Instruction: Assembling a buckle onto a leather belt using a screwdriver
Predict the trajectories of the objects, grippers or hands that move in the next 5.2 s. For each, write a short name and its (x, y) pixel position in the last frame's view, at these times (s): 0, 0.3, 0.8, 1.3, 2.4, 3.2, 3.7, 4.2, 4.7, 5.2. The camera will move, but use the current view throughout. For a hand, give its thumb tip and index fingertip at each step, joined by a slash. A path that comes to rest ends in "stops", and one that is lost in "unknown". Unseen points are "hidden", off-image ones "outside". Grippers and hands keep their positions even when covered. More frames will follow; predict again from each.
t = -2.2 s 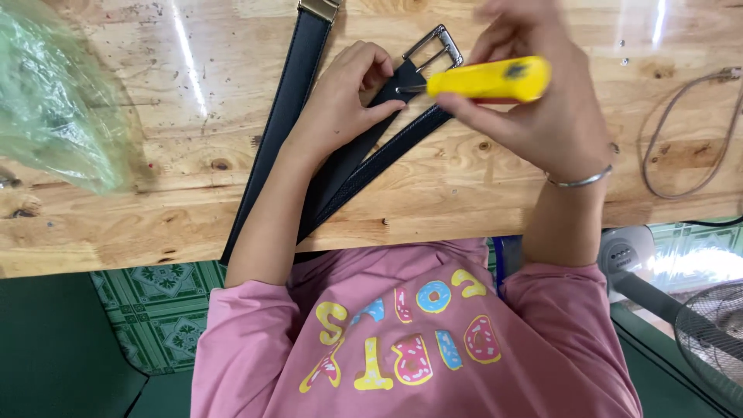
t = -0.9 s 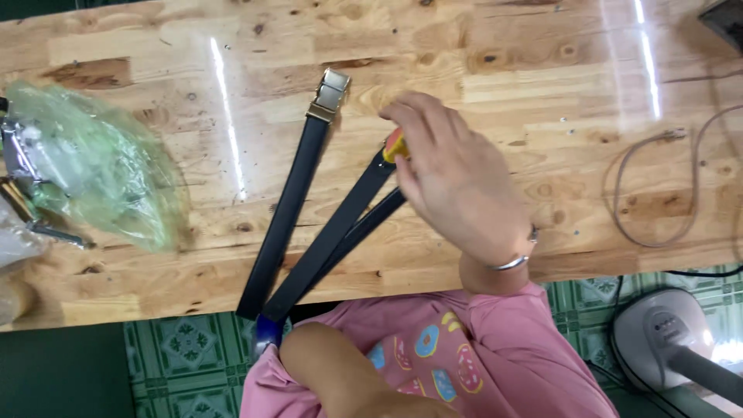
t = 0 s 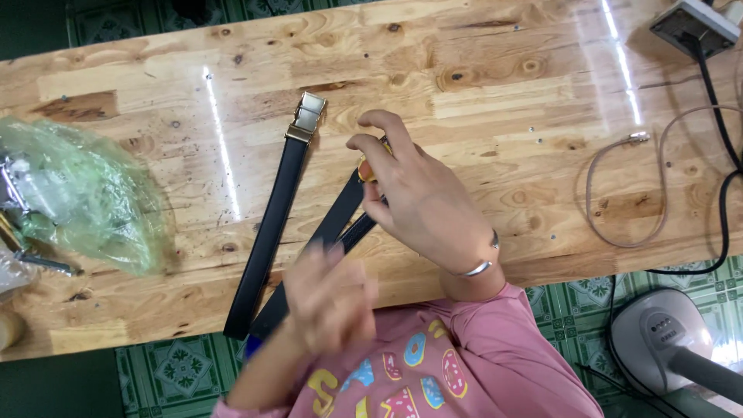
yellow and red screwdriver: (368, 170) (366, 183) (369, 185) (365, 171) (360, 170) (366, 181) (359, 187) (360, 187) (365, 183) (390, 163)
left hand: (365, 316)/(370, 294) (365, 196)/(364, 168) (358, 198)/(370, 171) (354, 202)/(383, 164) (367, 186)/(364, 148) (363, 194)/(361, 143) (362, 204)/(360, 167) (368, 202)/(353, 147) (369, 200)/(370, 171) (383, 199)/(403, 162)
right hand: (374, 183)/(355, 149) (372, 202)/(359, 110) (379, 207)/(333, 133) (382, 195)/(357, 130) (389, 195)/(342, 104) (376, 199)/(365, 167) (363, 207)/(345, 158) (377, 203)/(355, 148) (375, 207)/(339, 141) (412, 197)/(369, 121)

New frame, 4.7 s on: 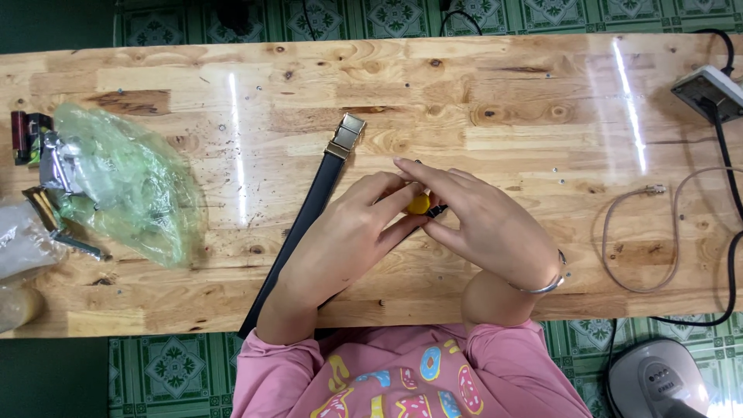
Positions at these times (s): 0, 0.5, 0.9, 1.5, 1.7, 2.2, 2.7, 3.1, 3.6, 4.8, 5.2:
yellow and red screwdriver: (418, 203) (440, 187) (434, 185) (427, 186) (426, 186) (429, 188) (420, 187) (417, 186) (425, 181) (396, 195) (406, 182)
left hand: (422, 220)/(426, 194) (430, 220)/(455, 188) (424, 222)/(454, 183) (420, 228)/(447, 184) (414, 220)/(446, 187) (421, 226)/(447, 184) (417, 220)/(440, 182) (414, 224)/(438, 183) (379, 187)/(388, 164) (350, 166)/(349, 148) (346, 175)/(363, 142)
right hand: (421, 226)/(398, 163) (453, 221)/(425, 148) (446, 217)/(427, 148) (436, 216)/(421, 151) (440, 218)/(422, 149) (445, 218)/(422, 152) (433, 216)/(416, 151) (434, 214)/(413, 152) (414, 192)/(416, 158) (395, 202)/(376, 181) (406, 189)/(393, 152)

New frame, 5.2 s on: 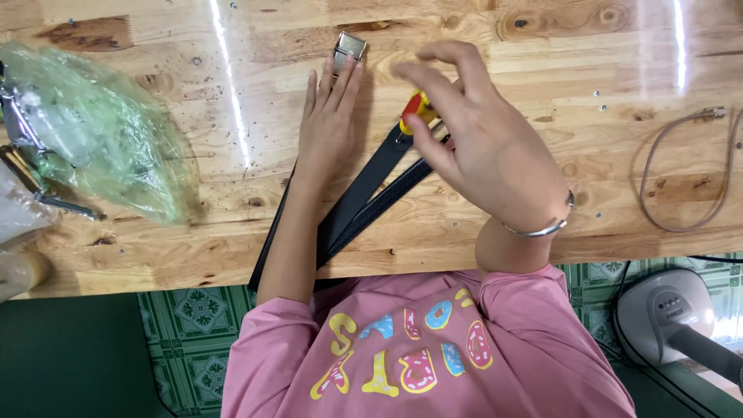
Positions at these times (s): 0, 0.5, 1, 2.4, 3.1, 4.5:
yellow and red screwdriver: (417, 111) (420, 127) (424, 118) (423, 148) (415, 146) (421, 103)
left hand: (345, 107)/(362, 64) (352, 93)/(339, 58) (350, 95)/(351, 71) (353, 103)/(358, 85) (358, 97)/(358, 78) (353, 86)/(346, 73)
right hand: (417, 120)/(399, 70) (431, 146)/(407, 95) (435, 128)/(412, 74) (413, 170)/(413, 108) (411, 170)/(417, 80) (402, 109)/(401, 77)

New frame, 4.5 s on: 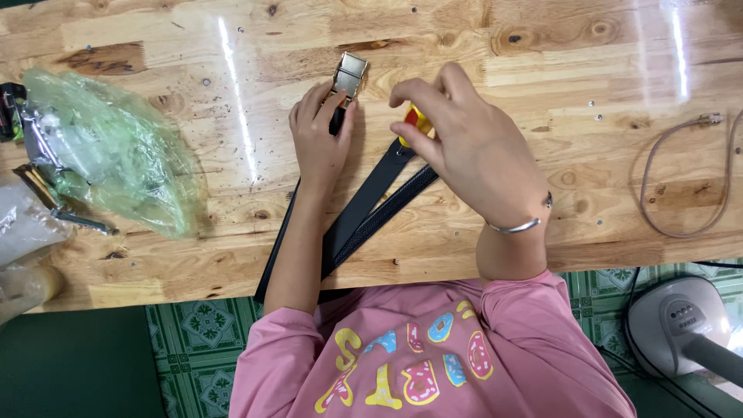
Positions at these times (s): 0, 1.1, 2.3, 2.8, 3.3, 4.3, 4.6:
yellow and red screwdriver: (414, 123) (412, 133) (418, 137) (419, 142) (405, 137) (414, 127) (404, 124)
right hand: (397, 129)/(394, 100) (394, 136)/(397, 107) (420, 151)/(404, 97) (424, 157)/(410, 98) (411, 151)/(388, 112) (402, 139)/(396, 102) (403, 144)/(381, 87)

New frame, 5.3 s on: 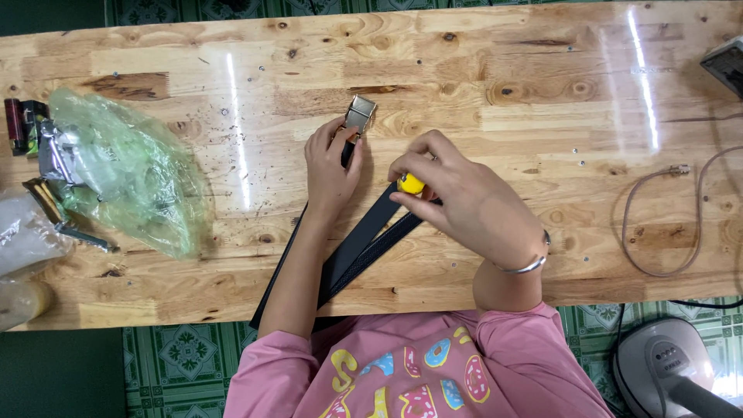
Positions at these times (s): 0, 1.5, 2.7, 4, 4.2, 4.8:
yellow and red screwdriver: (411, 183) (433, 179) (411, 169) (422, 176) (419, 171) (420, 170)
left hand: (359, 143)/(357, 131) (416, 199)/(404, 182) (405, 190)/(398, 186) stops
right hand: (394, 198)/(394, 179) (431, 190)/(437, 157) (410, 180)/(394, 143) (414, 186)/(399, 151) (403, 184)/(397, 158) (423, 185)/(407, 137)

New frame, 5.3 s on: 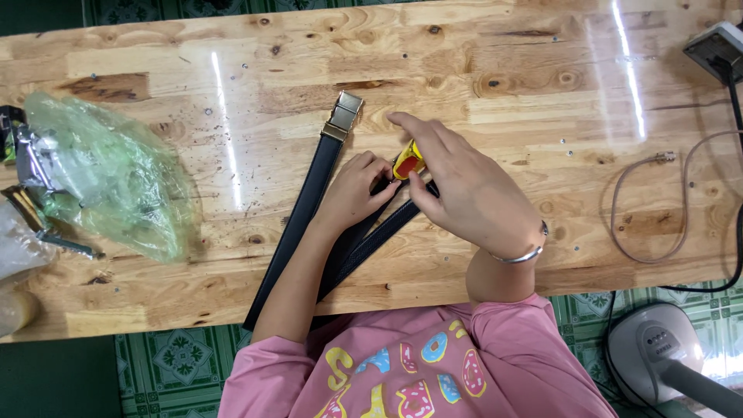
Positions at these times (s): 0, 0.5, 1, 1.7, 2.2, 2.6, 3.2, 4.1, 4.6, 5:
yellow and red screwdriver: (409, 161) (404, 161) (404, 164) (411, 174) (415, 160) (410, 165) (409, 177) (405, 171) (411, 163) (415, 164)
right hand: (412, 176)/(390, 117) (408, 174)/(387, 127) (406, 178)/(392, 131) (407, 185)/(406, 178) (414, 160)/(397, 142) (405, 180)/(384, 152) (398, 191)/(389, 161) (396, 186)/(382, 149) (399, 178)/(394, 150) (405, 165)/(405, 144)

